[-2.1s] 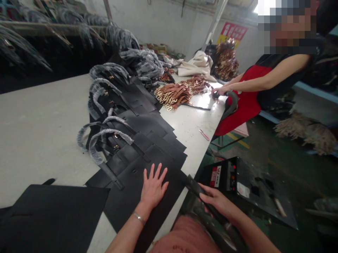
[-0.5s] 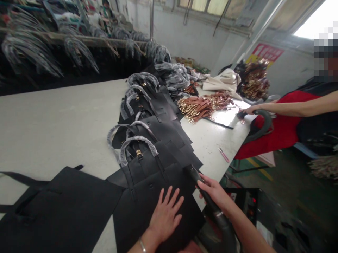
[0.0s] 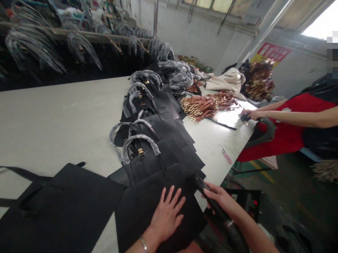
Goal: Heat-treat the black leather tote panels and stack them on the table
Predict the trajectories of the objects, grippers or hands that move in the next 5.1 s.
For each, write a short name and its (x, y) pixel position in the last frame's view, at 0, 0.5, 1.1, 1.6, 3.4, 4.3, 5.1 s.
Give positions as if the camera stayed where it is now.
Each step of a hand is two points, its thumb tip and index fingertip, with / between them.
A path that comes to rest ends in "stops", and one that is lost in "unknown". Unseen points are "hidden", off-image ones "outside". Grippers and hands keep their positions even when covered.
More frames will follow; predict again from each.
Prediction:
black handheld trimming tool with hose: (200, 187) (197, 187) (184, 184) (168, 189) (180, 187) (180, 188) (179, 191)
black leather tote panel with wrapped handle: (157, 212) (157, 212) (157, 212) (157, 212) (164, 203) (164, 214) (167, 214)
left hand: (183, 215)/(187, 197) (185, 216)/(188, 198) (186, 216)/(188, 197) (170, 205)/(176, 198) (162, 194)/(161, 195) (167, 188)/(170, 184) (169, 194)/(169, 188)

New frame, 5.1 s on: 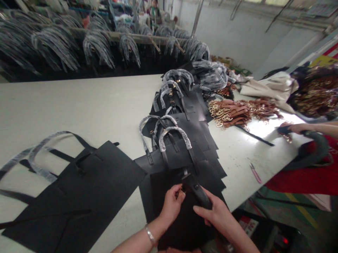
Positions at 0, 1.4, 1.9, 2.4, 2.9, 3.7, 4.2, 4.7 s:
black handheld trimming tool with hose: (198, 193) (236, 203) (223, 202) (219, 199) (196, 193) (223, 192) (233, 199) (206, 196)
black leather tote panel with wrapped handle: (182, 211) (188, 212) (188, 208) (182, 206) (187, 213) (183, 202) (180, 194) (181, 212)
left hand: (187, 192)/(187, 187) (171, 183)/(178, 173) (163, 166)/(162, 173) (163, 176)/(163, 173) (170, 180)/(166, 171) unknown
right hand: (197, 208)/(196, 188) (228, 205)/(234, 199) (216, 206)/(224, 197) (214, 204)/(222, 193) (195, 208)/(194, 185) (217, 204)/(217, 183) (235, 210)/(234, 195) (204, 197)/(202, 187)

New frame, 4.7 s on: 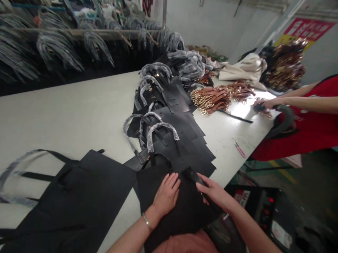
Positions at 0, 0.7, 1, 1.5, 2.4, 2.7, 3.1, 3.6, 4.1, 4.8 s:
black handheld trimming tool with hose: (197, 181) (190, 169) (180, 179) (173, 188) (159, 178) (189, 168) (192, 168) (196, 168) (196, 162) (194, 170)
black leather tote panel with wrapped handle: (177, 202) (174, 201) (172, 200) (172, 200) hidden hidden (173, 167) (173, 185) (175, 178) (167, 187)
left hand: (177, 190)/(182, 181) (176, 192)/(181, 183) (173, 204)/(178, 192) (176, 207)/(180, 197) unknown
right hand: (195, 183)/(193, 174) (189, 176)/(189, 164) (177, 182)/(176, 172) (173, 194)/(170, 180) (162, 201)/(157, 183) (190, 187)/(192, 165) unknown

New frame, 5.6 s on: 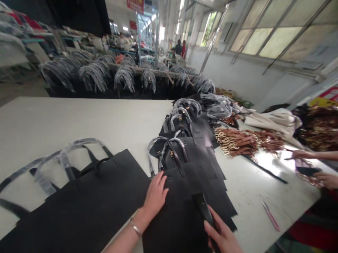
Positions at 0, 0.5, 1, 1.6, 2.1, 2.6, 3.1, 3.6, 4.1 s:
black handheld trimming tool with hose: (205, 213) (225, 210) (224, 202) (219, 197) (225, 194) (227, 201) (229, 207) outside outside
black leather tote panel with wrapped handle: (185, 214) (183, 218) (184, 217) (185, 226) stops
left hand: (165, 185)/(167, 174) (180, 206)/(184, 193) (181, 210)/(187, 196) (183, 211)/(187, 197) (183, 211)/(186, 197) (183, 212)/(186, 197) (184, 209)/(188, 196) (191, 205)/(192, 192) (191, 206)/(193, 194)
right hand: (204, 218)/(205, 205) (222, 205)/(222, 201) (215, 189)/(213, 189) (212, 189)/(210, 186) (219, 189)/(217, 185) unknown

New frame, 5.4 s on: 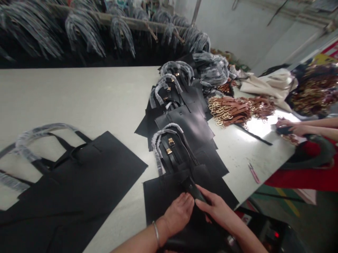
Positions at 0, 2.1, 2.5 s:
black handheld trimming tool with hose: (196, 193) (170, 192) (155, 184)
right hand: (195, 199)/(193, 185) (171, 199)/(170, 183) (155, 189)/(153, 178)

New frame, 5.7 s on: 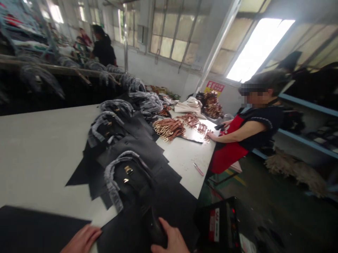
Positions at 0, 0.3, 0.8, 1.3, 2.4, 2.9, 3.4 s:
black handheld trimming tool with hose: (155, 228) (156, 229) (127, 242) (120, 242) (118, 234) (159, 215) (188, 200)
black leather tote panel with wrapped handle: (143, 232) (143, 232) (153, 234) (145, 238) (140, 235) (116, 250) hidden
left hand: (106, 227)/(105, 231) (94, 223)/(98, 225) (107, 239)/(109, 236) (107, 243)/(110, 241) (102, 242)/(110, 233) unknown
right hand: (159, 249)/(164, 218) (156, 245)/(159, 220) outside/(130, 233) outside/(120, 232) (116, 252)/(118, 228) (115, 190)/(110, 174) (185, 210)/(188, 194)

